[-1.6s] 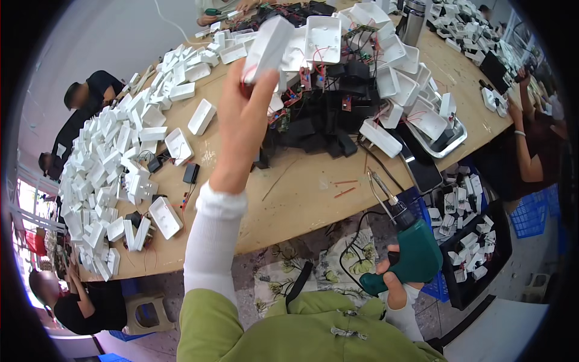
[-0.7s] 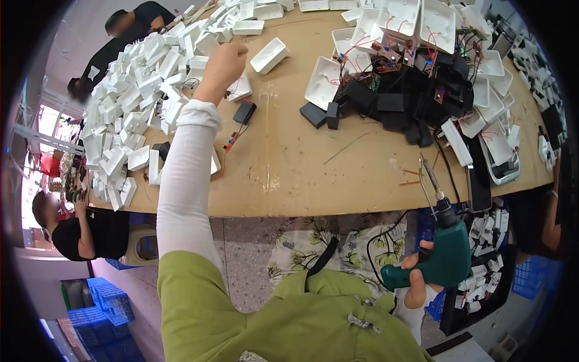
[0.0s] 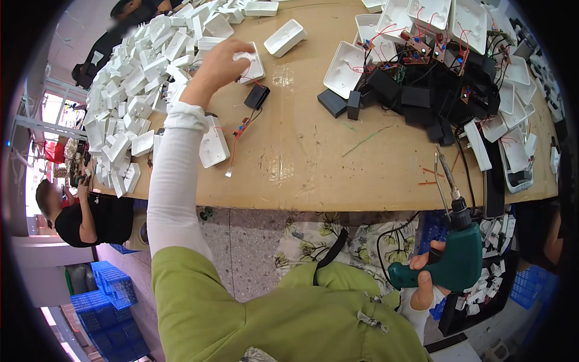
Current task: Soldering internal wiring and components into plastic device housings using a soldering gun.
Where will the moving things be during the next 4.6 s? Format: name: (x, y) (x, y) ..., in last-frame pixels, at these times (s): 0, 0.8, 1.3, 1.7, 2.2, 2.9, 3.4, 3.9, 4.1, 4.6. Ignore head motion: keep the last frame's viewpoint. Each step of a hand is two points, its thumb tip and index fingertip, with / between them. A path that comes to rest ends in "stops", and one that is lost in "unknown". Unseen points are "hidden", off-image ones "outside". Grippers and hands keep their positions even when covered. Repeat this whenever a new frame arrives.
green soldering gun: (460, 256) (466, 253) (451, 179) (446, 204) (433, 203) (439, 221) (437, 191) (465, 231) (477, 223) (456, 214)
white plastic housing wired to a black box: (251, 63) (365, 147) (383, 190) (380, 185) (370, 181) (365, 174) (373, 163) (399, 178) (402, 191) (394, 188)
left hand: (241, 61)/(244, 53) (328, 169)/(333, 162) (342, 204)/(357, 196) (341, 198)/(351, 190) (338, 184)/(344, 183) (338, 150)/(349, 122) (353, 165)/(362, 149) (368, 171)/(377, 155) (376, 168)/(385, 157) (372, 182)/(386, 174)
right hand: (423, 270)/(438, 239) (431, 270)/(450, 232) (435, 211)/(435, 162) (422, 228)/(436, 181) (407, 218)/(427, 182) (411, 239)/(424, 194) (414, 216)/(426, 172) (440, 251)/(453, 204) (458, 254)/(466, 199) (437, 234)/(442, 193)

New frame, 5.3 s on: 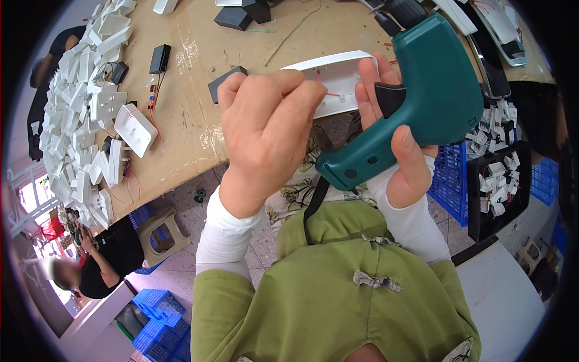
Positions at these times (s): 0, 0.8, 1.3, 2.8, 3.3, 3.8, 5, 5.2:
green soldering gun: (434, 86) (408, 66) (496, 155) (434, 163) (436, 165) (439, 167) (437, 166) (435, 165)
white plastic housing wired to a black box: (333, 84) (307, 72) (315, 66) stops
left hand: (309, 99)/(316, 90) (287, 93)/(282, 86) (288, 84)/(284, 80) (294, 88)/(290, 82) stops
right hand: (408, 124)/(403, 61) (374, 101)/(379, 37) (453, 205)/(446, 136) (404, 210)/(416, 155) (402, 214)/(415, 159) (404, 215)/(417, 159) (401, 215)/(412, 166) (399, 216)/(411, 166)

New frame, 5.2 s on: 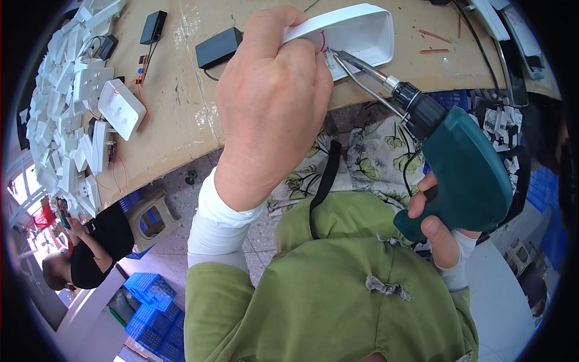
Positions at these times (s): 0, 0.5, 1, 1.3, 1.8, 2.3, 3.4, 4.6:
green soldering gun: (463, 168) (467, 173) (481, 182) (493, 195) (494, 209) (505, 212) (521, 187) (529, 84)
white plastic housing wired to a black box: (344, 42) (343, 41) (341, 41) (345, 40) (341, 38) (337, 35) outside outside
left hand: (320, 59)/(315, 54) (320, 59)/(315, 54) (313, 56)/(307, 50) (318, 53)/(310, 52) (312, 52)/(307, 52) (317, 51)/(307, 47) (143, 11)/(134, 2) unknown
right hand: (425, 220)/(434, 165) (428, 222)/(438, 166) (441, 226)/(449, 162) (460, 235)/(469, 171) (460, 239)/(482, 188) (474, 236)/(498, 188) (491, 210)/(502, 162) (497, 169)/(483, 52)

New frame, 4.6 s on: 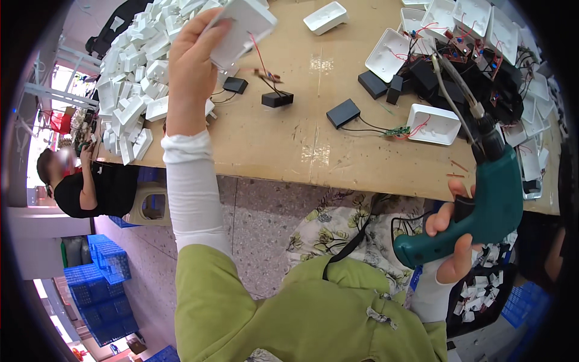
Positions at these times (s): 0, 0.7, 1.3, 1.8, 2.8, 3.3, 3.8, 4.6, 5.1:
green soldering gun: (493, 195) (482, 198) (475, 160) (458, 196) (471, 209) (458, 278) (441, 259) (443, 248) (442, 247)
white plastic housing wired to a black box: (241, 31) (405, 165) (405, 168) (403, 161) (399, 156) stops
left hand: (219, 28)/(225, 13) (398, 139)/(430, 122) (346, 182)/(355, 175) (375, 180)/(386, 173) (384, 162)/(383, 158) stops
right hand: (465, 232)/(476, 179) (469, 230)/(466, 179) (470, 194)/(458, 146) (448, 214)/(446, 176) (457, 230)/(460, 189) (418, 299)/(440, 256) (410, 280)/(430, 245) (409, 272)/(429, 238) (413, 269)/(432, 236)

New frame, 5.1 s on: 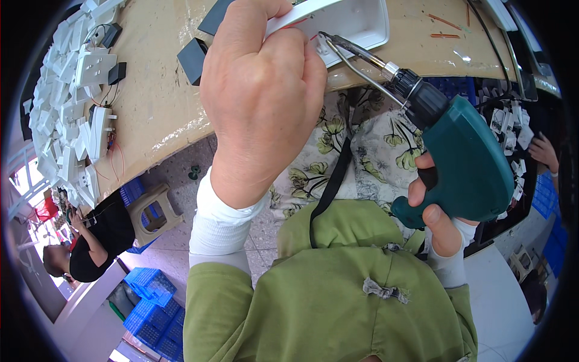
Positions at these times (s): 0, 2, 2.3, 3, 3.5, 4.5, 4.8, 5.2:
green soldering gun: (466, 158) (471, 163) (469, 161) (475, 168) (482, 177) (482, 178) (488, 186) (488, 186)
right hand: (429, 207)/(443, 140) (431, 215)/(448, 144) (429, 211)/(447, 142) (437, 216)/(453, 146) (439, 222)/(463, 148) (448, 225)/(457, 154) (453, 230)/(455, 159) (452, 230)/(456, 160)

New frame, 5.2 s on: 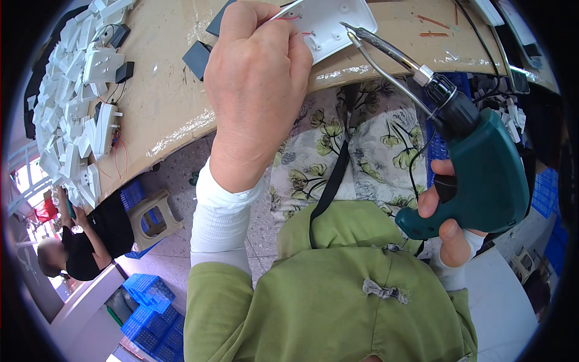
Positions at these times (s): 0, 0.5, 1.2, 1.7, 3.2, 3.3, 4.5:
green soldering gun: (485, 174) (497, 179) (514, 163) (508, 146) outside outside outside
white plastic housing wired to a black box: (324, 23) (330, 32) outside outside hidden hidden hidden
white plastic housing wired to a black box: (103, 66) (103, 66) (103, 66) (79, 74) (202, 42) (203, 42) (267, 12)
left hand: (301, 37)/(296, 33) (310, 74)/(305, 11) outside (84, 73)/(79, 80) (197, 63)/(194, 50) (197, 62)/(194, 50) (237, 38)/(236, 30)
right hand: (452, 218)/(452, 153) (464, 219)/(468, 157) (488, 195)/(491, 141) (485, 178)/(481, 126) (272, 42)/outside (274, 37)/outside outside

